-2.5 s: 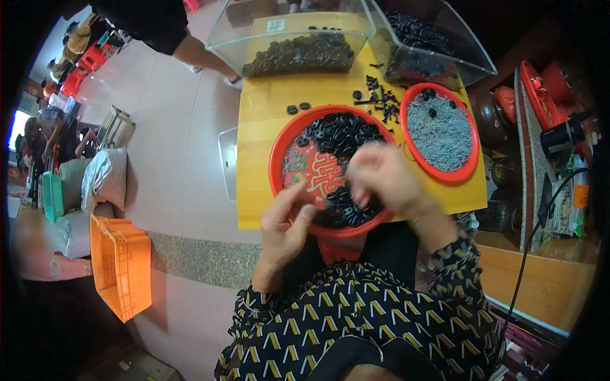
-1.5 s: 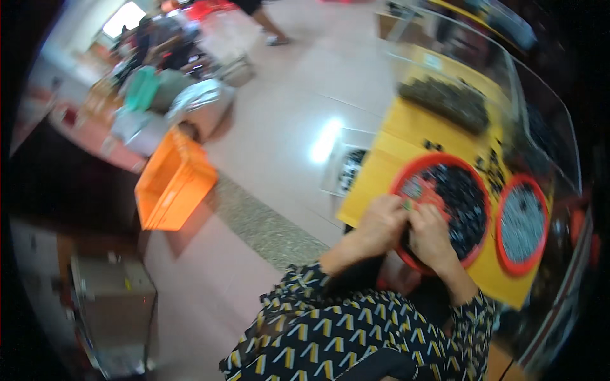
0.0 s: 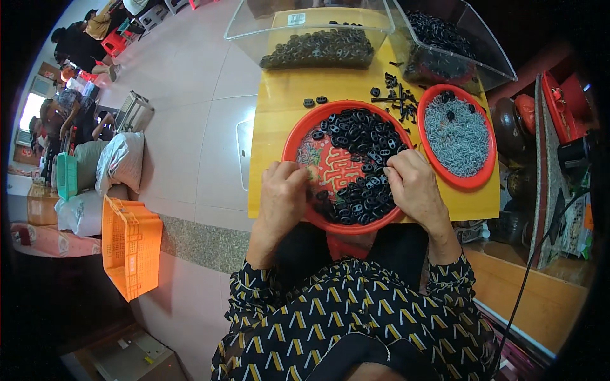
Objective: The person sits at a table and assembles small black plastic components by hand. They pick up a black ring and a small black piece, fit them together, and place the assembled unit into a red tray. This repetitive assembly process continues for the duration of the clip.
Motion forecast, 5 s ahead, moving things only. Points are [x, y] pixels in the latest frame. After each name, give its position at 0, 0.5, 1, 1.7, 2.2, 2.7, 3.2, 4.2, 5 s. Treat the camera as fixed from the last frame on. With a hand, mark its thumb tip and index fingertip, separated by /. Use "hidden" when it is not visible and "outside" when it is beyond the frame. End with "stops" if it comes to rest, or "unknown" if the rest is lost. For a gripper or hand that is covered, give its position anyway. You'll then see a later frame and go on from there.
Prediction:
black plastic cord-lock insert: hidden [377, 175] [362, 160] hidden hidden [359, 190] [359, 193] [364, 195] [345, 196]
left hand: [307, 181]/[310, 174] [332, 200]/[330, 198] [339, 200]/[336, 196] [341, 194]/[338, 191] [341, 196]/[342, 191] [356, 201]/[353, 198] [355, 206]/[351, 202] [343, 195]/[343, 183] [329, 196]/[327, 183]
right hand: [392, 171]/[394, 168] [383, 178]/[385, 174] [372, 166]/[373, 165] [363, 159]/[361, 157] [365, 163]/[365, 159] [361, 189]/[360, 185] [361, 195]/[361, 190] [366, 194]/[365, 189] [347, 202]/[346, 196]

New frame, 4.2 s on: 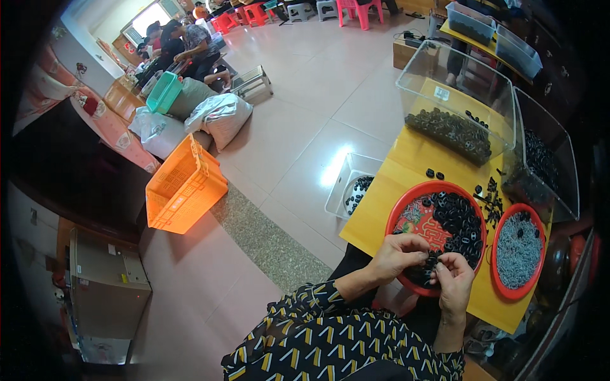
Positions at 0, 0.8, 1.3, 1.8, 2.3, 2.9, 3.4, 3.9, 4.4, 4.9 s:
black plastic cord-lock insert: [437, 263] [426, 257] [427, 257] [434, 261] [438, 260] [436, 264] [436, 264] [447, 264] stops
small metal spring: hidden [423, 254] hidden hidden hidden hidden hidden hidden [448, 260] [445, 261]
left hand: [423, 255]/[427, 247] [415, 251]/[419, 241] [418, 256]/[421, 247] [429, 260]/[433, 256] [432, 260]/[436, 256] [433, 263]/[428, 265] [432, 264]/[428, 266] [421, 258]/[423, 251] [403, 231]/[408, 228] [405, 248]/[407, 242]
right hand: [439, 264]/[439, 259] [425, 262]/[427, 257] [426, 262]/[429, 259] [435, 262]/[435, 263] [437, 262]/[438, 260] [438, 265]/[437, 265] [436, 266]/[435, 264] [446, 265]/[448, 260] stops

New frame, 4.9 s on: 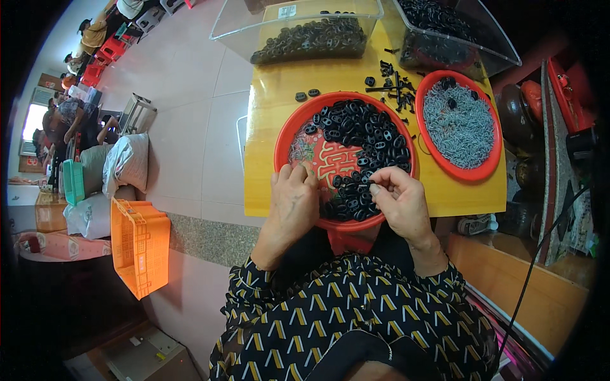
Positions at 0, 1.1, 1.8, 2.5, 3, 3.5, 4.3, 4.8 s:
black plastic cord-lock insert: [373, 184] [346, 187] [351, 186] [354, 185] [356, 186] [353, 185] [347, 189] [347, 193]
small metal spring: [368, 183] hidden hidden hidden [353, 192] [345, 186] [341, 190] hidden
left hand: [318, 190]/[316, 184] [336, 204]/[335, 185] [345, 199]/[339, 187] [342, 193]/[337, 178] [335, 194]/[338, 179] [328, 193]/[332, 181] [333, 196]/[335, 181] [339, 204]/[341, 184]
right hand: [373, 188]/[371, 182] [352, 185]/[348, 182] [358, 184]/[353, 181] [361, 183]/[358, 178] [362, 181]/[360, 180] [357, 185]/[357, 185] [349, 191]/[352, 191] [349, 193]/[351, 193]

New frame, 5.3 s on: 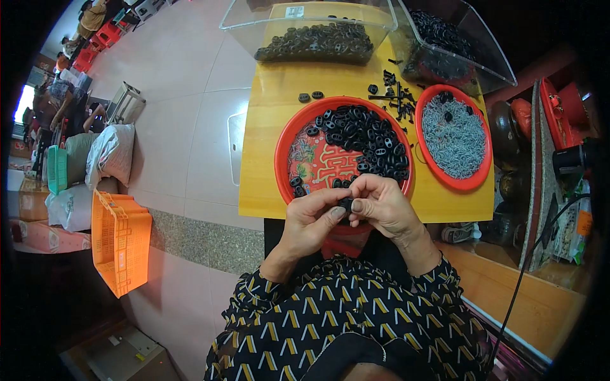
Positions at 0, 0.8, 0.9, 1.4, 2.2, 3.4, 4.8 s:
black oval plastic ring: [345, 204] [341, 190] [341, 191] hidden hidden hidden hidden
black plastic cord-lock insert: hidden hidden hidden hidden hidden [360, 169] [362, 191]
left hand: [342, 209]/[347, 191] [340, 199]/[341, 177] [339, 200]/[340, 177] [312, 202]/[306, 180] [290, 182]/[288, 172] [272, 173]/[272, 168] [326, 171]/[316, 151]
right hand: [354, 203]/[351, 197] [358, 186]/[350, 185] [356, 189]/[350, 187] [447, 78]/[438, 77] [366, 162]/[365, 159] [369, 175]/[369, 170] [369, 193]/[364, 186]

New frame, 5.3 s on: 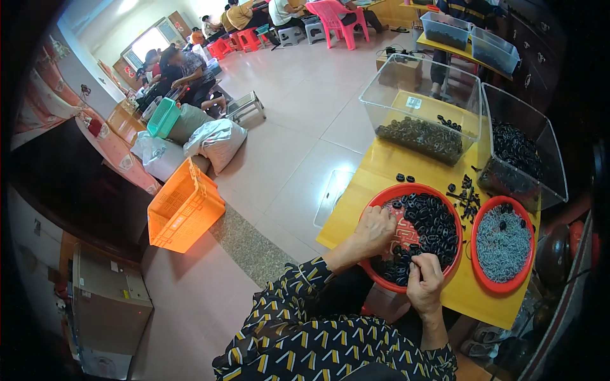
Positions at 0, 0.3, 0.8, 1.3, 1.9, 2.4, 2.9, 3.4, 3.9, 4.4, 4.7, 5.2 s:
black plastic cord-lock insert: [412, 262] [413, 262] [416, 260] [408, 257] [399, 258] [398, 259] [420, 256] [420, 261] [414, 261] [408, 258] stops
black oval plastic ring: hidden hidden hidden hidden [370, 233] [370, 233] [370, 234] [370, 235] [379, 242] [390, 250] stops
left hand: [389, 237]/[388, 223] [393, 239]/[394, 223] [394, 243]/[391, 233] [392, 248]/[396, 245] [388, 249]/[395, 248] [392, 256]/[396, 257] [382, 236]/[385, 227] [364, 236]/[368, 231] [377, 241]/[385, 235] [388, 252]/[395, 247] [388, 253]/[395, 243] [389, 261]/[397, 246]
right hand: [416, 266]/[417, 259] [417, 266]/[418, 259] [420, 264]/[420, 258] [408, 260]/[409, 256] [398, 261]/[401, 256] [398, 262]/[400, 258] [419, 259]/[420, 256] [420, 264]/[420, 261] [414, 264]/[415, 261] [409, 260]/[409, 256] stops

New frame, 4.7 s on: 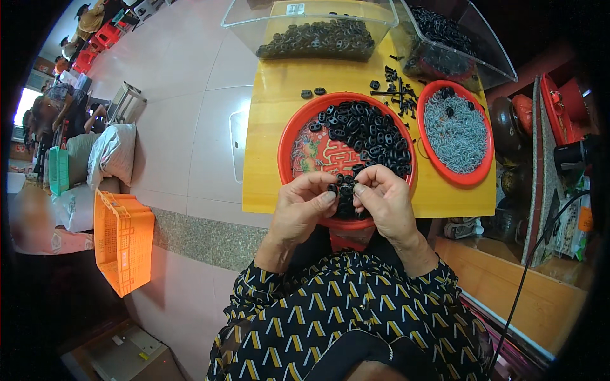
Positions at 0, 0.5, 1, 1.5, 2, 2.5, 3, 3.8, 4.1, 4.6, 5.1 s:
black oval plastic ring: [333, 189] [336, 190] [338, 191] [341, 194] [344, 194] [346, 195] [335, 190] [338, 192] stops
left hand: [332, 194]/[335, 178] [337, 201]/[338, 179] [341, 202]/[341, 180] [344, 203]/[345, 184] [344, 202]/[347, 184] [347, 203]/[347, 184] [338, 199]/[337, 179] unknown

